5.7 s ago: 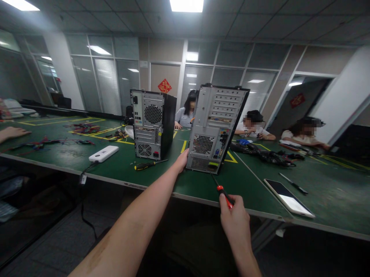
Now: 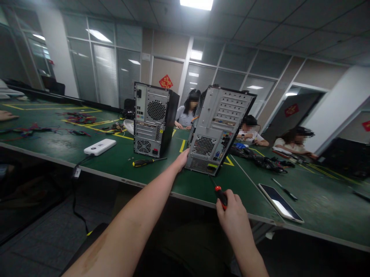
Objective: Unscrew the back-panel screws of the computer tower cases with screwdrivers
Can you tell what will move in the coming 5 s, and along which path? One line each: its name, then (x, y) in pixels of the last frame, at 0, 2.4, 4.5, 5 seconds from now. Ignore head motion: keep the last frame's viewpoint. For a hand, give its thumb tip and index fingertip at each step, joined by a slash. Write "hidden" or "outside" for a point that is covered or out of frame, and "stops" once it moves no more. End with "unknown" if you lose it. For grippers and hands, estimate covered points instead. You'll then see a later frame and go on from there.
right hand: (220, 199)/(221, 196) (224, 192)/(223, 192) (219, 199)/(222, 198) (218, 198)/(220, 198)

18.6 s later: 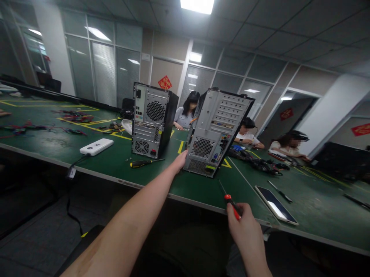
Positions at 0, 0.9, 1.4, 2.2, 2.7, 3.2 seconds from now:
open-sided silver computer tower: (216, 133) (216, 133) (217, 134) (222, 136) (233, 138) (235, 138)
red and black screwdriver: (230, 202) (246, 184) (246, 181) stops
right hand: (230, 204)/(233, 208) (237, 179)/(243, 182) (213, 161)/(217, 158) (218, 164)/(221, 162) (230, 165)/(232, 164) (233, 170)/(232, 172)

